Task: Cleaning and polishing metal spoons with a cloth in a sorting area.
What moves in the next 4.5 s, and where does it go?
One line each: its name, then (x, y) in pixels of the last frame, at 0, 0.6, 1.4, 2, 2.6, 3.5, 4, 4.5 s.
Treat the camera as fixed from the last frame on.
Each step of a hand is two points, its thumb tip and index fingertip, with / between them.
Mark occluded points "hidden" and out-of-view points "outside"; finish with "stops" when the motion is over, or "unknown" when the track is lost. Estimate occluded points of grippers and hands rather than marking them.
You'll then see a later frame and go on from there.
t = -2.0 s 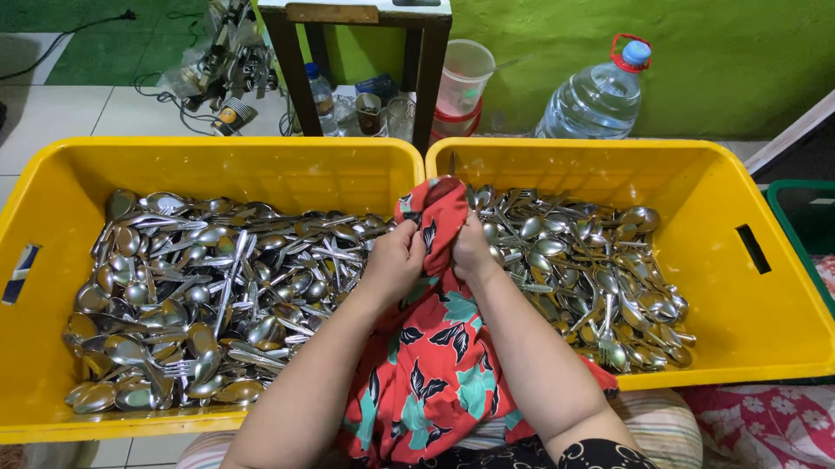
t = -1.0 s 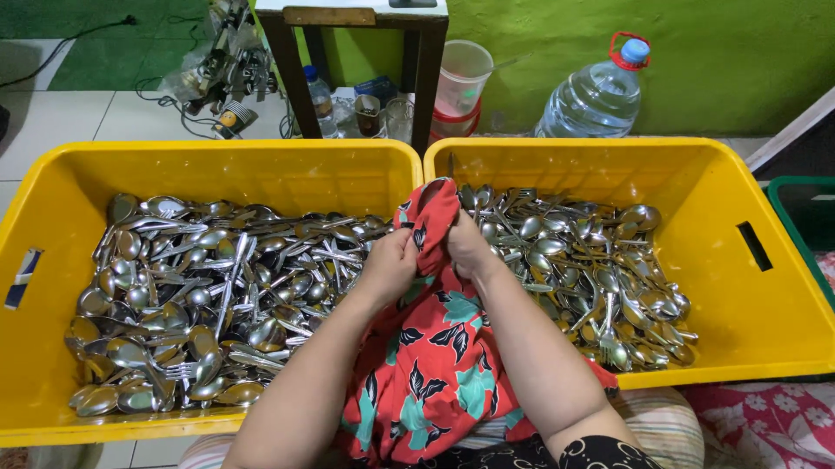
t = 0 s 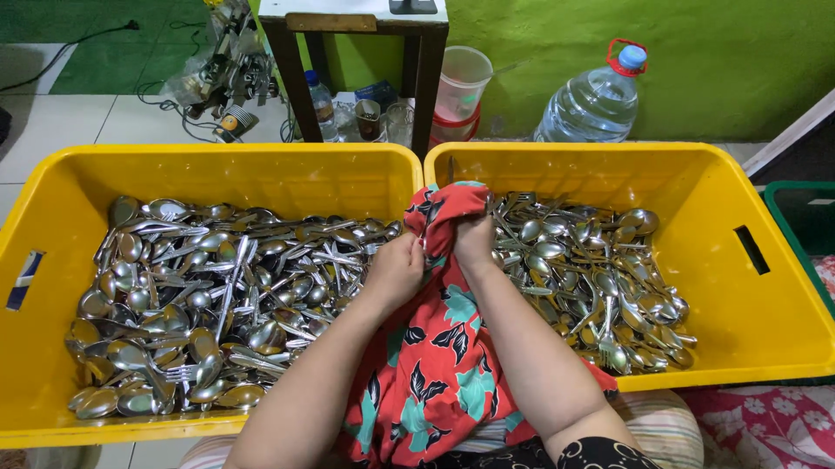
metal spoon: hidden hidden (431, 202) (448, 195) (449, 196) (515, 180) (482, 180) (394, 215)
left hand: (418, 244)/(417, 260) (426, 248)/(423, 264) (416, 236)/(412, 253) (419, 255)/(424, 262) (426, 241)/(419, 259) (442, 260)/(437, 228) (438, 262)/(422, 261) (395, 216)/(401, 221)
right hand: (456, 203)/(449, 208) (463, 201)/(456, 211) (463, 218)/(457, 210) (464, 216)/(459, 215) (472, 198)/(464, 203) (494, 189)/(486, 182) (469, 203)/(465, 193) (411, 242)/(413, 255)

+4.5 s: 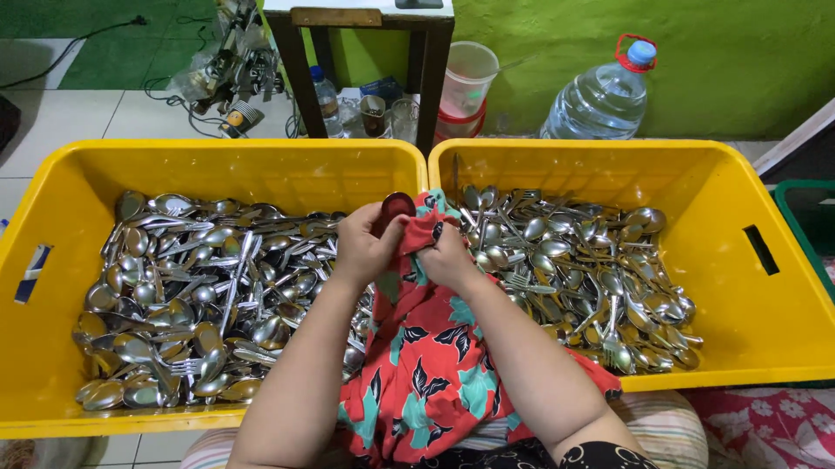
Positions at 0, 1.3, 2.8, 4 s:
red floral cloth: (431, 339) (431, 337) (432, 322) (432, 326)
left hand: (397, 211)/(403, 217) (389, 203)/(392, 226) (351, 309)/(336, 304) (343, 293)/(339, 285)
right hand: (412, 238)/(414, 251) (397, 235)/(397, 239) (393, 259)/(416, 227) (463, 199)/(441, 197)

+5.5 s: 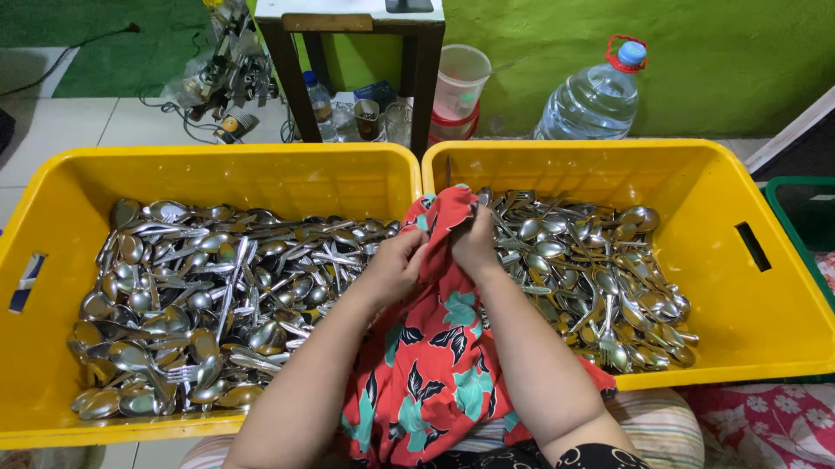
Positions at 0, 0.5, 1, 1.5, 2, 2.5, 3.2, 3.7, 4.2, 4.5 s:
right hand: (448, 204)/(450, 209) (438, 208)/(438, 207) (442, 203)/(436, 204) (453, 196)/(455, 198) (435, 205)/(435, 210) (455, 188)/(452, 191) (448, 194)/(454, 196) (453, 203)/(439, 208) (436, 205)/(440, 204) (460, 191)/(459, 198)

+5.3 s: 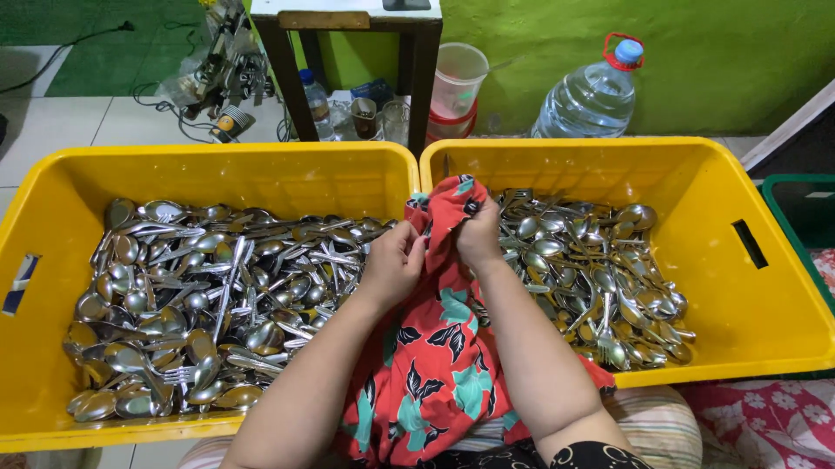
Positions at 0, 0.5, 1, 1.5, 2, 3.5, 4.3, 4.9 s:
red floral cloth: (428, 332) (428, 332) (432, 330) (430, 331) (431, 332) (424, 343) (416, 348) (414, 333)
metal spoon: hidden (427, 187) (491, 177) (491, 178) (484, 178) (362, 213) (337, 218) (339, 225)
left hand: (424, 242)/(418, 250) (411, 228)/(409, 241) (438, 254)/(428, 238) (428, 256)/(419, 236) (443, 262)/(430, 286) (350, 204)/(359, 215) (319, 198)/(324, 207) (348, 224)/(333, 222)
right hand: (436, 200)/(445, 189) (425, 204)/(424, 221) (480, 186)/(473, 189) (485, 181)/(472, 191) (474, 183)/(466, 189) (369, 248)/(372, 244) (377, 249)/(380, 249) (432, 217)/(432, 215)

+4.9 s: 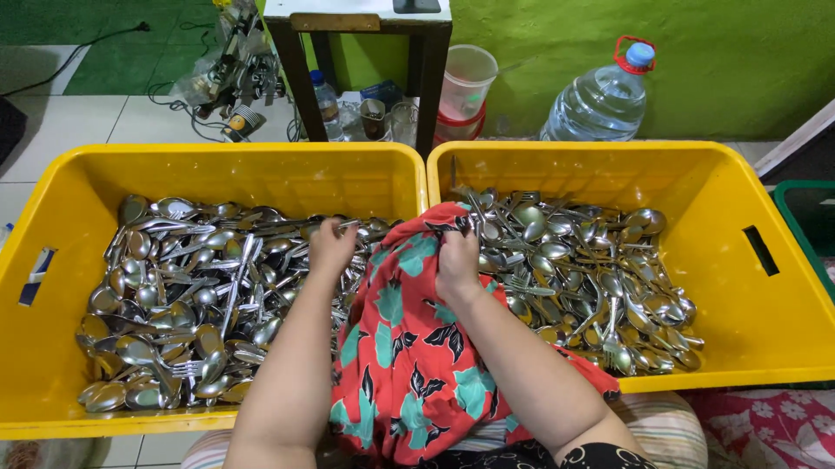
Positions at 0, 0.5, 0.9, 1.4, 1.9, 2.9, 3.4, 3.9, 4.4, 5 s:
red floral cloth: (417, 336) (421, 336) (420, 336) (420, 335) (420, 335) (419, 335) (419, 337) (426, 335) (432, 333) (437, 334)
metal spoon: hidden hidden hidden hidden hidden (346, 225) (365, 208) (402, 236) hidden hidden
left hand: (355, 226)/(341, 224) (353, 317)/(335, 296) (354, 317)/(339, 311) (316, 301)/(310, 287) (317, 313)/(307, 304) (342, 226)/(345, 218) (371, 212)/(364, 204) (412, 246)/(413, 234) (430, 244)/(434, 246) (435, 251)/(437, 256)
right hand: (438, 220)/(438, 218) (417, 226)/(419, 222) (413, 226)/(415, 224) (413, 227)/(414, 223) (411, 227)/(412, 222) (424, 220)/(426, 215) (411, 229)/(426, 213) (427, 211)/(432, 198) (463, 203)/(452, 207) (466, 199)/(471, 193)

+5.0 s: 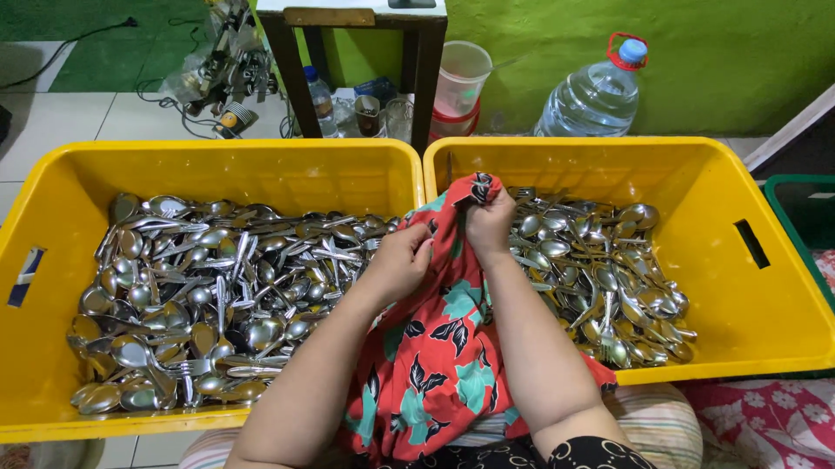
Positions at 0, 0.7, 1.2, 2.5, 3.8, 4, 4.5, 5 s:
red floral cloth: (433, 328) (427, 324) (432, 327) (433, 330) (432, 328) (425, 329) (427, 339) (423, 351)
metal spoon: hidden hidden hidden (477, 177) (469, 171) (438, 184) (387, 212) (326, 218)
left hand: (430, 245)/(432, 250) (423, 242)/(426, 252) (432, 246)/(434, 255) (445, 246)/(433, 236) (433, 245)/(421, 261) (398, 215)/(405, 215) (373, 206)/(379, 217) (308, 195)/(319, 204)
right hand: (461, 193)/(465, 187) (432, 203)/(439, 185) (473, 188)/(469, 188) (480, 186)/(473, 189) (472, 186)/(462, 186) (437, 206)/(434, 203) (396, 255)/(392, 245) (376, 289)/(374, 283)

